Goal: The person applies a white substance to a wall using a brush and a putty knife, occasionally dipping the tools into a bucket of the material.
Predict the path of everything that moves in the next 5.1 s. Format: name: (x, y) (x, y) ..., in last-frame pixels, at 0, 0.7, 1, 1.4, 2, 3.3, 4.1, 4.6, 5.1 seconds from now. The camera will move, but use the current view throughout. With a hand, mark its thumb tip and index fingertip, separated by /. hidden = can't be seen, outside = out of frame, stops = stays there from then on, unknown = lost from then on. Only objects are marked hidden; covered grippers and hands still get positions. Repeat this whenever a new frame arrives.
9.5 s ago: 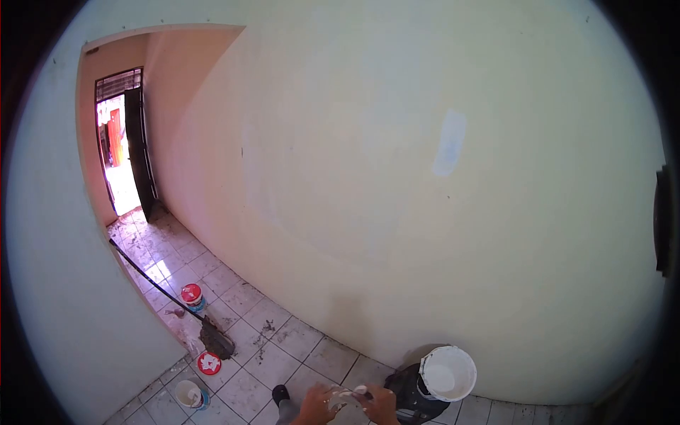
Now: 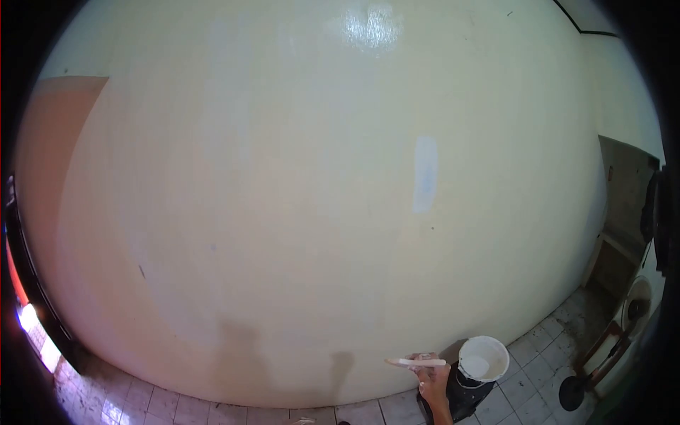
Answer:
white paint-covered brush: hidden outside outside outside (539, 409) (482, 366) (487, 359) (489, 357) (495, 353)

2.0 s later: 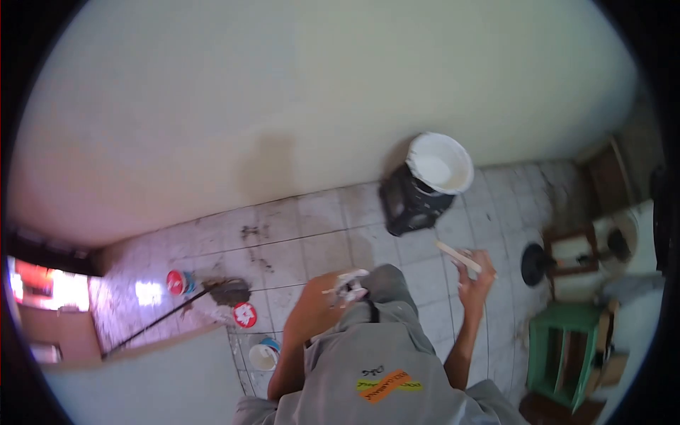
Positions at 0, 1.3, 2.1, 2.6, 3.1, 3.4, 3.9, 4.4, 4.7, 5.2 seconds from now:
white paint-covered brush: (459, 257) (436, 168) (442, 161) (443, 160) (448, 156) (448, 157) (437, 166) (453, 167) (441, 163) (446, 170)
left hand: (362, 293)/(363, 274) (365, 113)/(359, 111) (363, 114)/(358, 112) (358, 117)/(353, 116) (360, 107)/(356, 104) (357, 108)/(353, 105) (374, 110)/(372, 103) (378, 112)/(376, 104) stops
right hand: (458, 259)/(463, 253) (436, 168)/(437, 169) (440, 159)/(441, 162) (440, 157)/(440, 160) (451, 155)/(453, 157) (449, 156)/(450, 159) (435, 166)/(436, 165) (449, 164)/(452, 168) (441, 159)/(446, 166) (453, 164)/(453, 176)

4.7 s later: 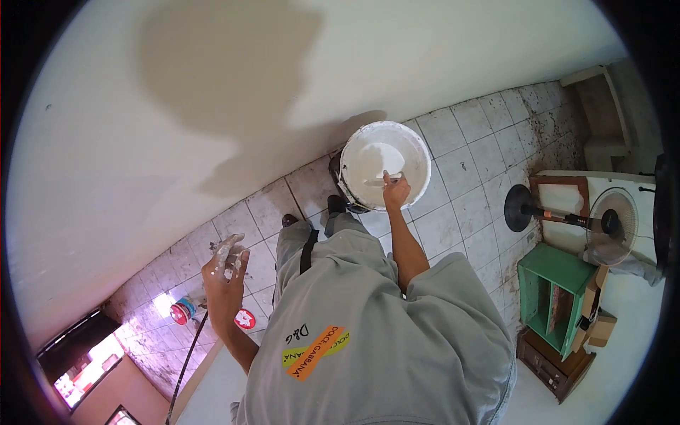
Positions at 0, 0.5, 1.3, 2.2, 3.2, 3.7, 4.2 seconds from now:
white paint-covered brush: (384, 178) (393, 180) (429, 175) (219, 138) hidden hidden hidden
left hand: (245, 253)/(239, 238) (247, 251)/(241, 235) (260, 243)/(252, 227) (202, 172)/(170, 141) unknown
right hand: (384, 173)/(392, 179) (402, 172)/(404, 185) (427, 163)/(425, 163) (198, 143)/(237, 138) unknown

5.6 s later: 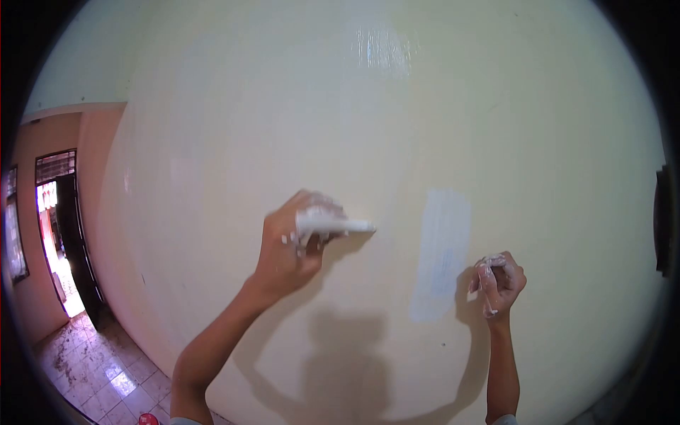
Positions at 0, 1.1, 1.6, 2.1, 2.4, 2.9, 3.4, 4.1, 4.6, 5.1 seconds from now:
white paint-covered brush: (336, 224) (317, 24) (336, 7) outside outside outside outside outside (385, 267) hidden
left hand: (325, 227)/(340, 217) (317, 22)/(325, 17) outside outside outside outside outside outside (398, 249)/(400, 242) (329, 17)/(334, 15)
right hand: (484, 266)/(482, 271) (478, 297)/(473, 286) (473, 288)/(470, 279) (470, 285)/(469, 276) (474, 287)/(476, 277) (472, 292)/(476, 282) (480, 299)/(485, 291) (507, 309)/(508, 310) (502, 326)/(504, 330) (506, 317)/(505, 321)

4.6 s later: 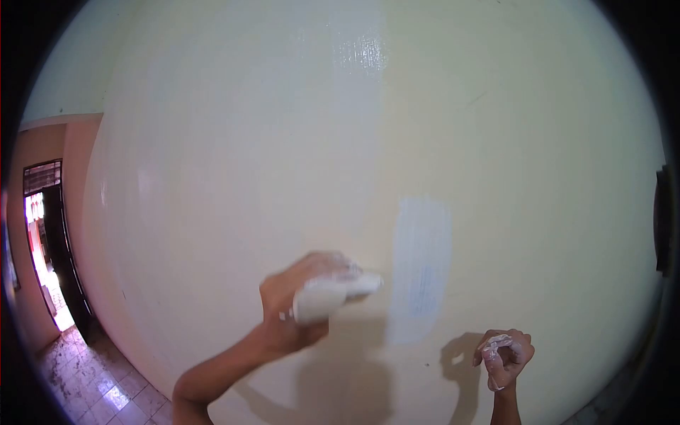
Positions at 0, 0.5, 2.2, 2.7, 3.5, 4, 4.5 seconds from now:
white paint-covered brush: (338, 291) hidden hidden (360, 421) outside (409, 340) (390, 286)
left hand: (354, 270)/(355, 262) (282, 12)/(287, 9) (325, 225)/(327, 212) (358, 422)/(359, 413) outside/(369, 423) (389, 317)/(401, 311) (374, 300)/(383, 285)
right hand: (485, 349)/(489, 352) (490, 338)/(489, 342) (494, 328)/(493, 330) (491, 325)/(488, 331) (491, 328)/(488, 332) (490, 328)/(487, 331) (490, 339)/(485, 346)

